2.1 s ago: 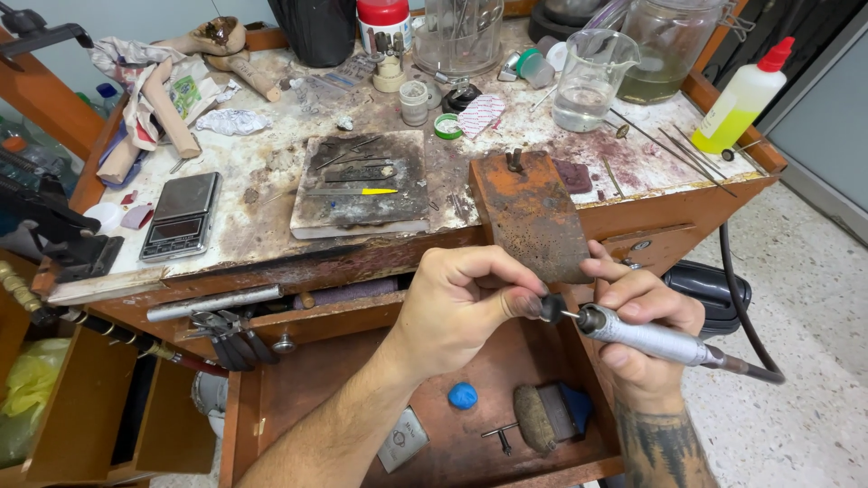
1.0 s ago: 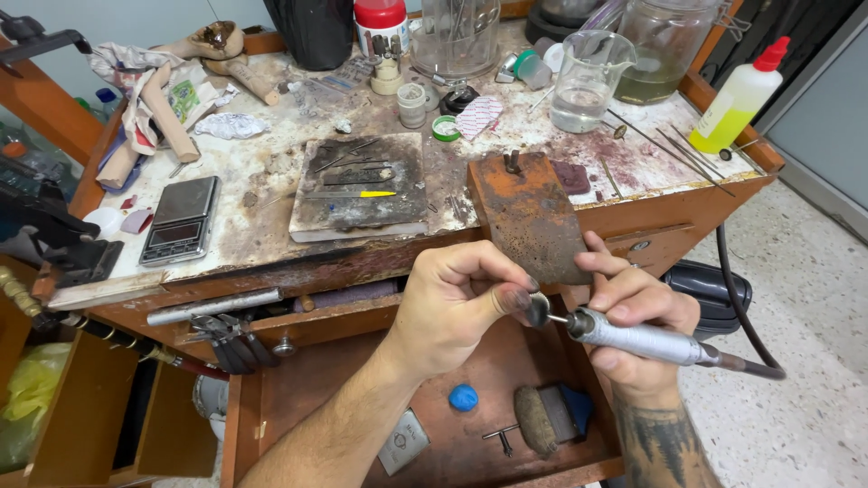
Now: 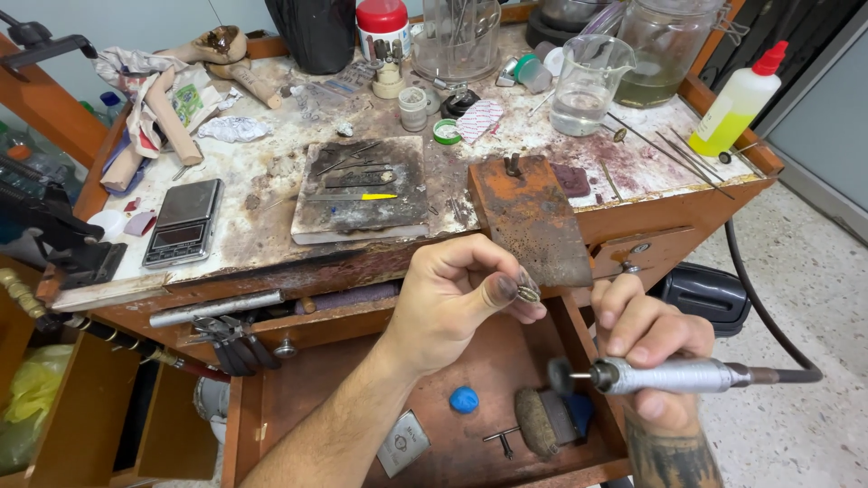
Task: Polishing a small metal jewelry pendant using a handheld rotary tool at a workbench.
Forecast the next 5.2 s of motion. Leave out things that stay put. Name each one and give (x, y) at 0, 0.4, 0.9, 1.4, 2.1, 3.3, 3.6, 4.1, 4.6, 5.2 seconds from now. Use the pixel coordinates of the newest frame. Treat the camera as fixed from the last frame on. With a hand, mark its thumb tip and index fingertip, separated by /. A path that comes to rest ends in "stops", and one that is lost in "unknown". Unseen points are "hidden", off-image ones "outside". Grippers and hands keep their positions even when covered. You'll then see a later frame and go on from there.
small oval metal pendant: (528, 293) (531, 291) (523, 298) (528, 294) (565, 340) (520, 286) (519, 281) (520, 275) stops
silver rotary tool handpiece with polishing wheel: (665, 375) (650, 342) (636, 340) (630, 339) (619, 394) (704, 234) (662, 210) (660, 210) (624, 322) (606, 324)
left hand: (512, 283)/(516, 283) (524, 266)/(516, 290) (525, 269)/(512, 296) (526, 273)/(512, 296) (577, 324)/(559, 327) (511, 271)/(512, 275) (510, 266)/(510, 272) (511, 258)/(514, 265) (508, 255)/(510, 257) (505, 253)/(508, 256)
right hand: (647, 408)/(635, 371) (619, 357)/(625, 322) (596, 350)/(606, 320) (588, 351)/(600, 318) (599, 370)/(569, 344) (645, 224)/(670, 202) (606, 190)/(626, 188) (602, 190)/(621, 186) (581, 314)/(604, 290) (559, 317)/(589, 295)

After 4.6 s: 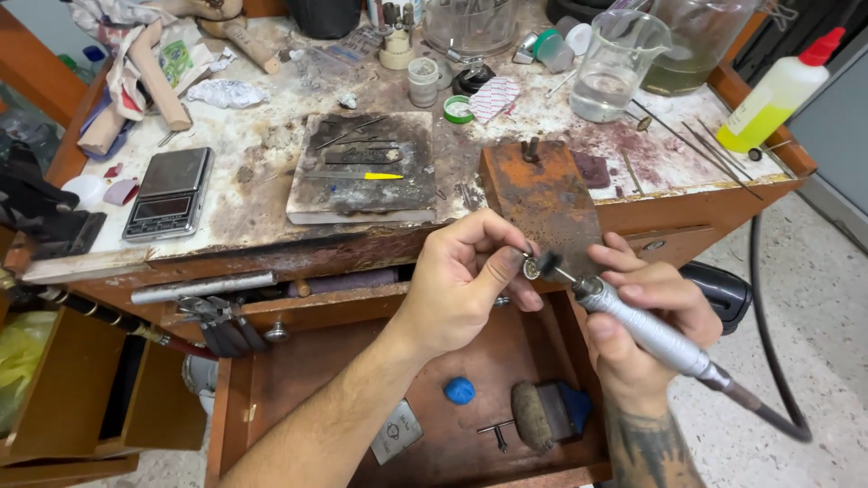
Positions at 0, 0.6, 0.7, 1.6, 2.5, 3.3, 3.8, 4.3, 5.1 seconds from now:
silver rotary tool handpiece with polishing wheel: (644, 329) (623, 330) (624, 330) (632, 337) (617, 330) (648, 334) (633, 331) (630, 328) (633, 337)
right hand: (598, 318)/(623, 293) (574, 319)/(607, 298) (575, 317)/(610, 295) (583, 331)/(612, 306) (562, 321)/(598, 299) (602, 331)/(635, 305) (584, 324)/(618, 301) (577, 315)/(613, 295) (578, 325)/(616, 306)

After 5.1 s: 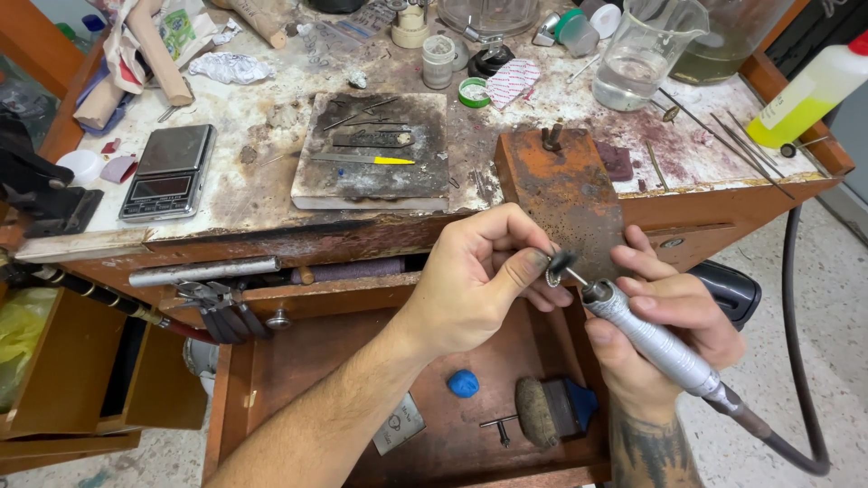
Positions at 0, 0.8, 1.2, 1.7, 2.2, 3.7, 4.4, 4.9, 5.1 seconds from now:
right hand: (594, 326)/(635, 308) (581, 329)/(621, 313) (579, 330)/(621, 312) (589, 324)/(627, 306) (579, 333)/(623, 314) (580, 333)/(624, 314) (582, 327)/(626, 307) (583, 328)/(627, 308) (576, 333)/(623, 312)

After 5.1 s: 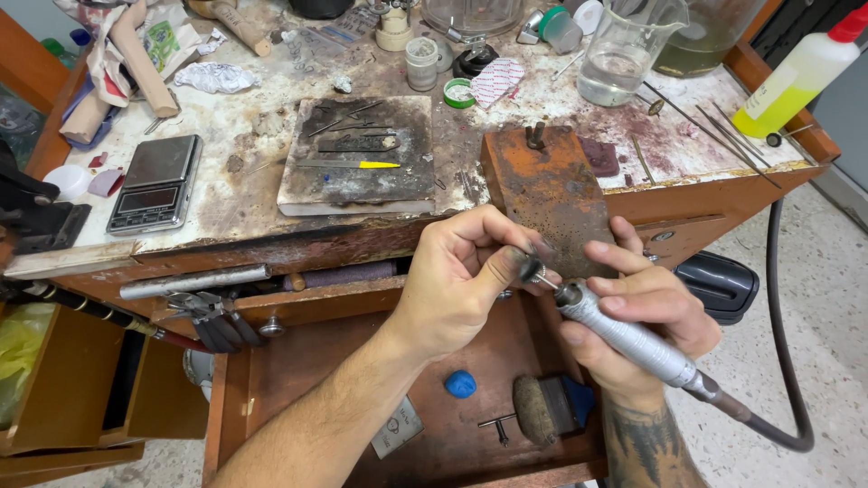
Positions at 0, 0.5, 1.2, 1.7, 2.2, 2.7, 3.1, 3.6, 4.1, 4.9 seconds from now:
silver rotary tool handpiece with polishing wheel: (628, 338) (627, 336) (644, 346) (632, 331) (637, 336) (635, 345) (633, 329) (632, 329) (634, 340) (628, 333)
right hand: (565, 330)/(609, 308) (565, 325)/(611, 305) (587, 337)/(626, 313) (573, 322)/(617, 300) (576, 324)/(617, 306) (573, 334)/(615, 314) (571, 319)/(613, 299) (566, 317)/(612, 297) (568, 328)/(611, 307) (562, 321)/(605, 301)

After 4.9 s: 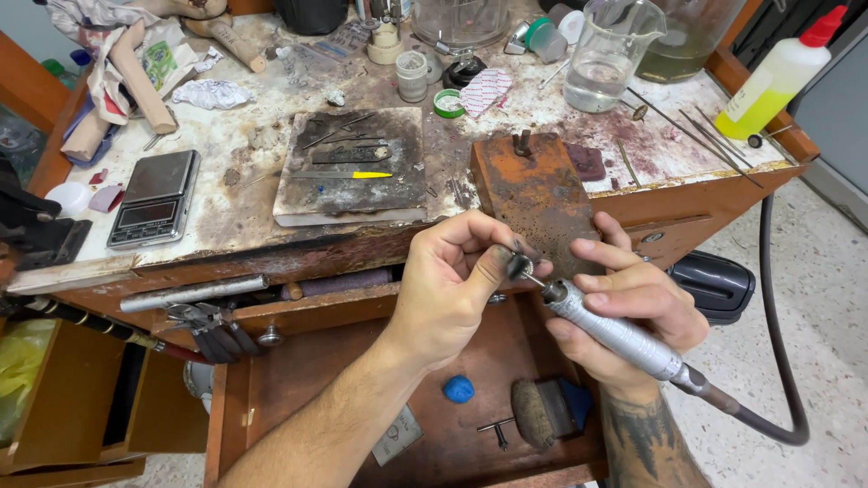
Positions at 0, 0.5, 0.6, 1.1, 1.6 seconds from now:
silver rotary tool handpiece with polishing wheel: (616, 333) (661, 360) (665, 364) (649, 366) (639, 356)
right hand: (552, 323)/(592, 303) (610, 360)/(648, 334) (615, 364)/(654, 341) (602, 369)/(640, 345) (593, 355)/(631, 333)

